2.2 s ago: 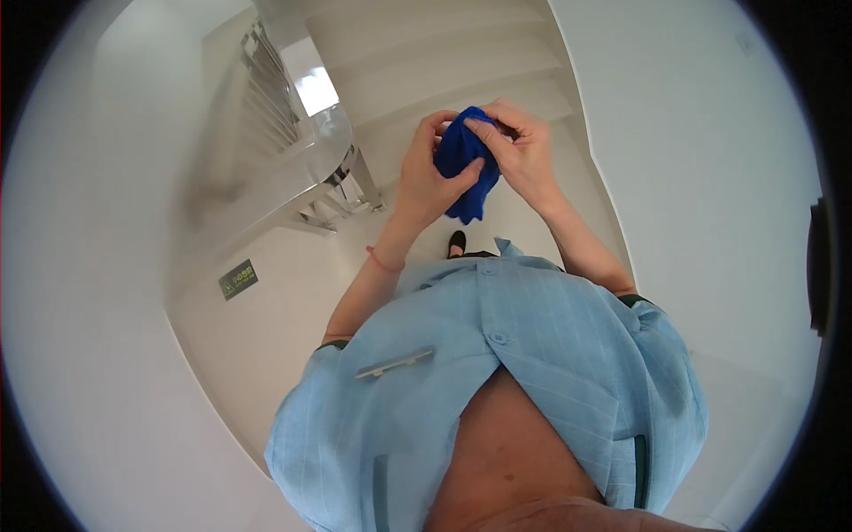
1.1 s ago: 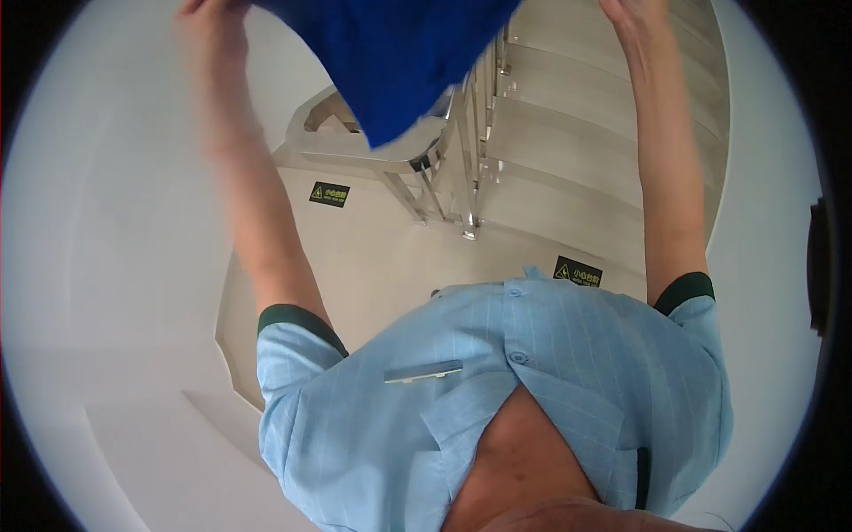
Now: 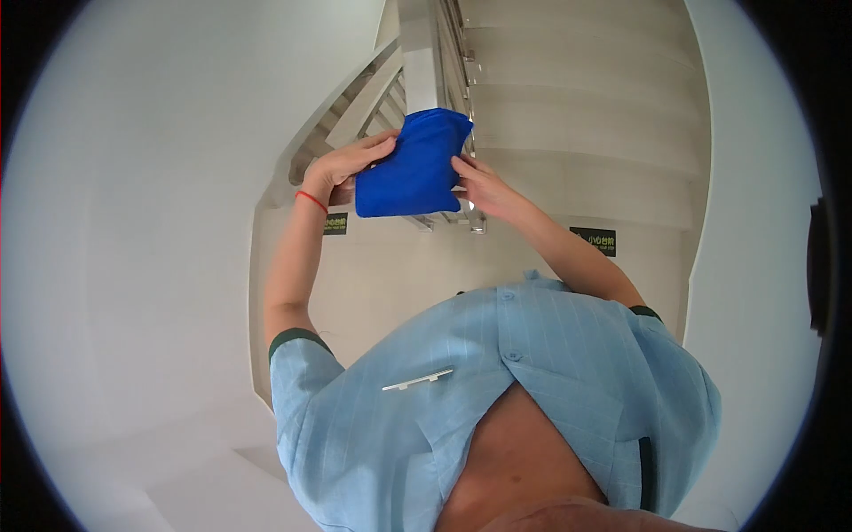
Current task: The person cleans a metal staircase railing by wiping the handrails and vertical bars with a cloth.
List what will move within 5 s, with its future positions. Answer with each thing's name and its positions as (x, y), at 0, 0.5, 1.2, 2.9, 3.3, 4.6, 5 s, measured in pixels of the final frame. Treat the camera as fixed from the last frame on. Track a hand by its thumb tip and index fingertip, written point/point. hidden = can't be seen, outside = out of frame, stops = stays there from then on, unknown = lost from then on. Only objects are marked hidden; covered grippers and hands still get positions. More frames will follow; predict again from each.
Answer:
blue cleaning cloth: (415, 169) (512, 172) (426, 98) hidden outside outside outside
left hand: (398, 143)/(405, 139) (470, 174)/(462, 163) (416, 111)/(386, 102) unknown
right hand: (455, 155)/(442, 159) (559, 146)/(524, 148) (426, 127)/(424, 85) unknown

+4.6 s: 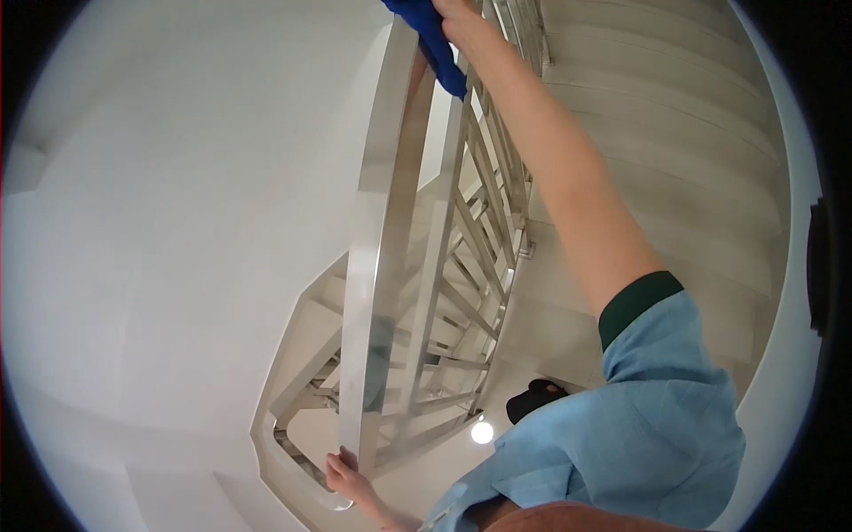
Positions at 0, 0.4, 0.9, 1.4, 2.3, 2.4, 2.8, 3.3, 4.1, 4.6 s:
blue cleaning cloth: (426, 27) (422, 60) (447, 232) (468, 76) (408, 412) (401, 435) (409, 392) (453, 224) (441, 238) (476, 270)
left hand: (327, 454)/(344, 459) (335, 460)/(351, 471) (336, 460)/(352, 467) (335, 464)/(352, 471) (334, 460)/(346, 459) (333, 463)/(343, 463) (337, 462)/(349, 459) (340, 460)/(352, 455) (334, 476)/(333, 469) (360, 492)/(346, 488)
right hand: outside (398, 24)/(407, 28) (484, 180)/(438, 184) (440, 78)/(458, 89) (385, 448)/(383, 430) (377, 463)/(376, 448) (402, 419)/(411, 401) (429, 207)/(428, 187) (424, 236)/(424, 215) (509, 252)/(503, 246)

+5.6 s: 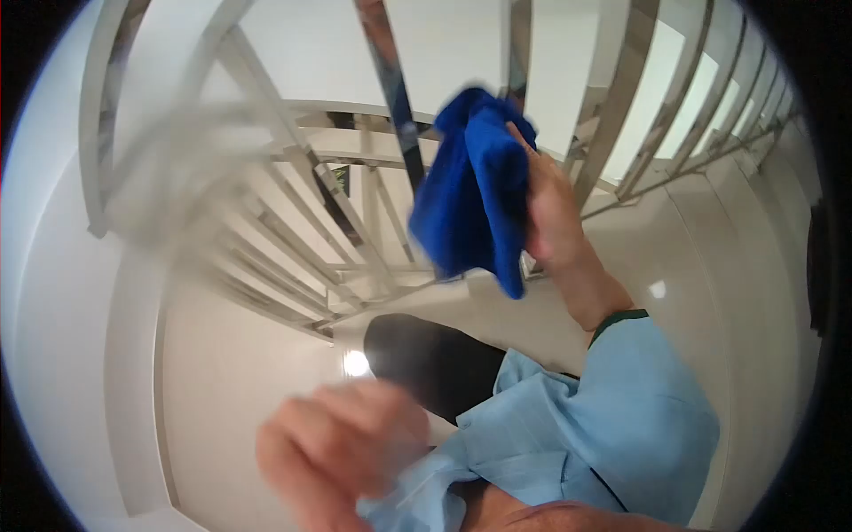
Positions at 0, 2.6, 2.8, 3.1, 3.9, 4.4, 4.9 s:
blue cleaning cloth: (475, 186) (617, 94) (569, 211) (600, 227) (527, 290) (453, 284) (417, 299)
left hand: (325, 496)/(343, 501) (418, 107)/(417, 119) (414, 109)/(414, 124) (413, 109)/(414, 130) (413, 114)/(418, 129) (415, 109)/(418, 119) (417, 111)/(418, 126)
right hand: (526, 122)/(491, 120) (593, 52)/(622, 47) (594, 204)/(575, 177) (618, 212)/(604, 204) (540, 267)/(534, 264) (451, 277)/(448, 271) (396, 301)/(392, 298)

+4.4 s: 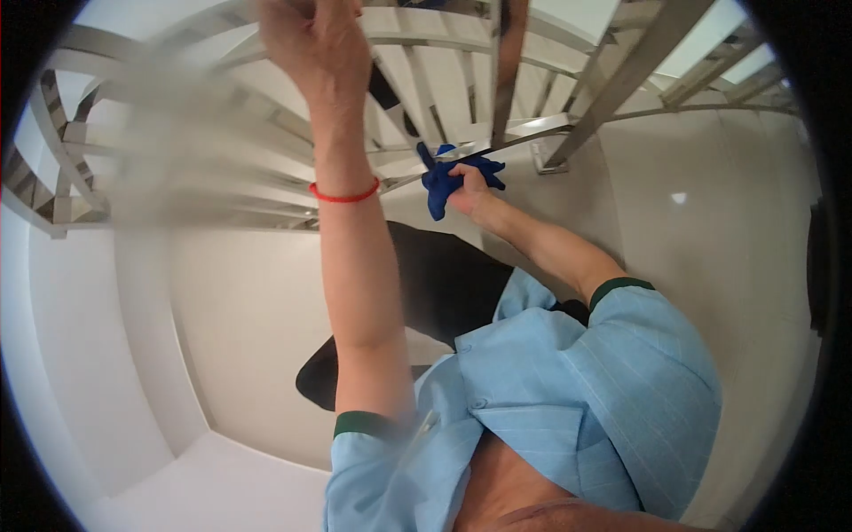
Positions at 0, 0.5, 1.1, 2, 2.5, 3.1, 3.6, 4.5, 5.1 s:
blue cleaning cloth: (453, 178) (413, 194) (451, 123) (363, 116) (412, 173) hidden outside (389, 156) (126, 49)
left hand: outside outside (362, 158)/(361, 150) (355, 165)/(359, 122) (327, 189)/(380, 134) unknown
right hand: (450, 170)/(446, 163) (389, 198)/(385, 195) (446, 183)/(417, 142) (320, 115)/(307, 104) (372, 87)/(361, 95) unknown

